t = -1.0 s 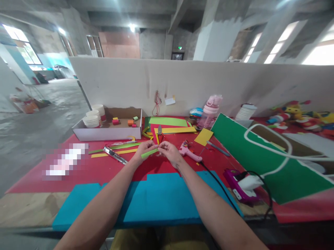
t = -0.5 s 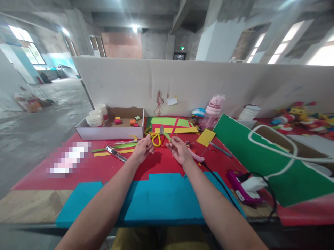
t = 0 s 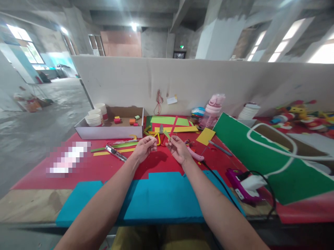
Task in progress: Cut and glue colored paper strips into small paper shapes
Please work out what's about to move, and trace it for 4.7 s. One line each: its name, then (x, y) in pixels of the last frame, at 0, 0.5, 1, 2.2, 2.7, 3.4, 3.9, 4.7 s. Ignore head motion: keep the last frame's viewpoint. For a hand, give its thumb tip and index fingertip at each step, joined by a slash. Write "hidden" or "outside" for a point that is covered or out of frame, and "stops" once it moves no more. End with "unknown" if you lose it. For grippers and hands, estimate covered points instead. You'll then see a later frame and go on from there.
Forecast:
joined red and green paper strips: (170, 137) (170, 137) (160, 142) (162, 142) (160, 143) (158, 145) (163, 143) (161, 143)
left hand: (156, 140)/(156, 142) (159, 143)/(157, 145) (161, 145)/(159, 146) (153, 138)/(152, 142) (161, 145)/(158, 146) (161, 145)/(158, 146) (163, 147)/(163, 145) (161, 145)/(158, 145)
right hand: (170, 138)/(173, 138) (170, 138)/(172, 138) (161, 145)/(163, 145) (162, 144)/(163, 144) (160, 145)/(162, 144) (161, 145)/(162, 144) (164, 142)/(164, 142) (160, 144)/(161, 145)

